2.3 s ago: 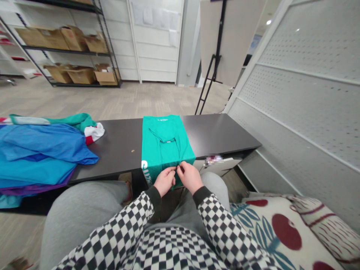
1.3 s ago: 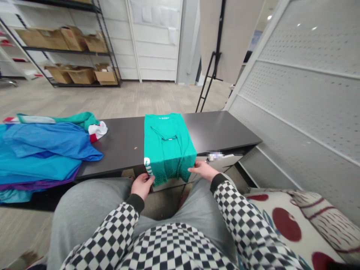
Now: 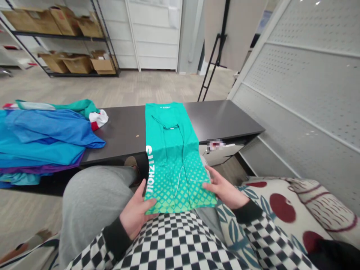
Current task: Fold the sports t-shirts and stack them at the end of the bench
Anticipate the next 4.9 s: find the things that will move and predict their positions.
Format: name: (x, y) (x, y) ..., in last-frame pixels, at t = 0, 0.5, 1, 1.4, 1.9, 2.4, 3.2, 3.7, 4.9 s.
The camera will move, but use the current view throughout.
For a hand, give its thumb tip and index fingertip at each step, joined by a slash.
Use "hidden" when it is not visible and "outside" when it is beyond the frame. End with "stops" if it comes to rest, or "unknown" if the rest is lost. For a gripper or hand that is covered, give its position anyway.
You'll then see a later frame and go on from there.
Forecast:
teal marathon t-shirt: (173, 154) (173, 152) (173, 150) (172, 123) (167, 113) (166, 114) (166, 114) (167, 117) (167, 117)
left hand: (159, 196)/(150, 178) (147, 210)/(159, 199) (148, 189)/(156, 187) (150, 137)/(154, 137) (149, 105)/(154, 104) (150, 104)/(152, 100) (146, 102)/(142, 95) (162, 115)/(158, 108) (153, 147)/(156, 132)
right hand: (203, 182)/(202, 165) (211, 210)/(197, 198) (211, 190)/(204, 188) (206, 135)/(202, 138) (184, 100)/(182, 99) (179, 101)/(180, 101) (184, 99)/(186, 94) (172, 113)/(173, 107) (186, 141)/(180, 127)

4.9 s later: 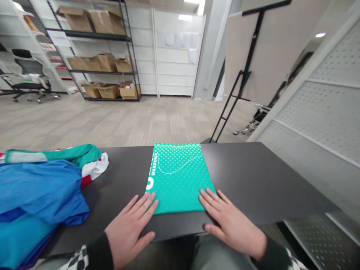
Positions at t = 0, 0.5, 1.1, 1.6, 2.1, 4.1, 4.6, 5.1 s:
teal marathon t-shirt: (179, 177) (178, 188) (175, 262) (177, 202) (178, 197) (261, 172) (264, 167) (265, 165)
left hand: (154, 226)/(161, 200) (145, 239)/(154, 224) (95, 262)/(112, 244) (151, 164)/(152, 160) (156, 149)/(156, 148) unknown
right hand: (205, 222)/(197, 194) (221, 229)/(209, 214) (271, 251)/(260, 235) (204, 166)/(202, 166) (199, 151)/(199, 146) (245, 158)/(261, 159) (247, 155)/(263, 155) (241, 151)/(256, 149)

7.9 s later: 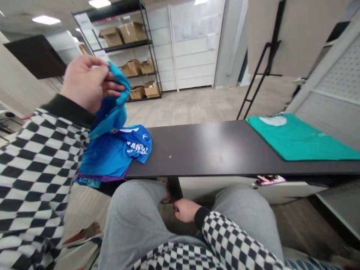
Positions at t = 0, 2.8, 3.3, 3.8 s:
teal marathon t-shirt: hidden (183, 151) (180, 149) (150, 140)
light blue sports t-shirt: (110, 109) (125, 149) (125, 149) (113, 141)
left hand: (112, 68)/(111, 66) (158, 146)/(163, 133) (151, 129)/(145, 128) (121, 94)/(116, 92)

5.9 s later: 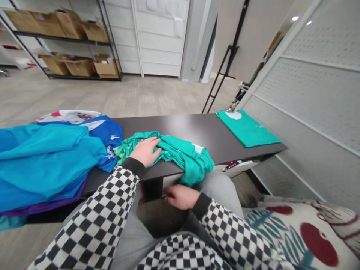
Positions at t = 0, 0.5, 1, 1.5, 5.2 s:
teal marathon t-shirt: (169, 152) (170, 158) (174, 169) (165, 154) (182, 163)
left hand: (160, 148)/(161, 141) (173, 157)/(172, 149) (151, 160)/(145, 164) (127, 123)/(127, 123) (136, 141)/(133, 139)
right hand: (166, 202)/(163, 199) (202, 165)/(201, 158) (200, 160)/(200, 154) (195, 151)/(202, 143) (220, 135)/(217, 135)

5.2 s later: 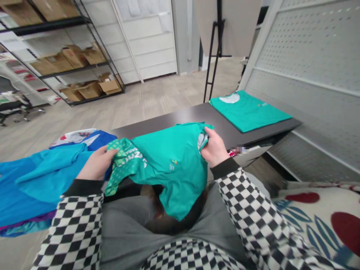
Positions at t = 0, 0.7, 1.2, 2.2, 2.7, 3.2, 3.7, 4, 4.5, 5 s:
teal marathon t-shirt: (166, 161) (163, 157) (150, 156) (147, 164) (155, 158) (160, 154) (170, 150) (171, 146) (171, 145) (173, 144)
left hand: (117, 149)/(117, 148) (149, 160)/(150, 155) (195, 171)/(187, 156) (72, 184)/(82, 175) unknown
right hand: (202, 126)/(202, 127) (203, 135)/(206, 122) (189, 144)/(178, 123) (227, 118)/(226, 119) unknown

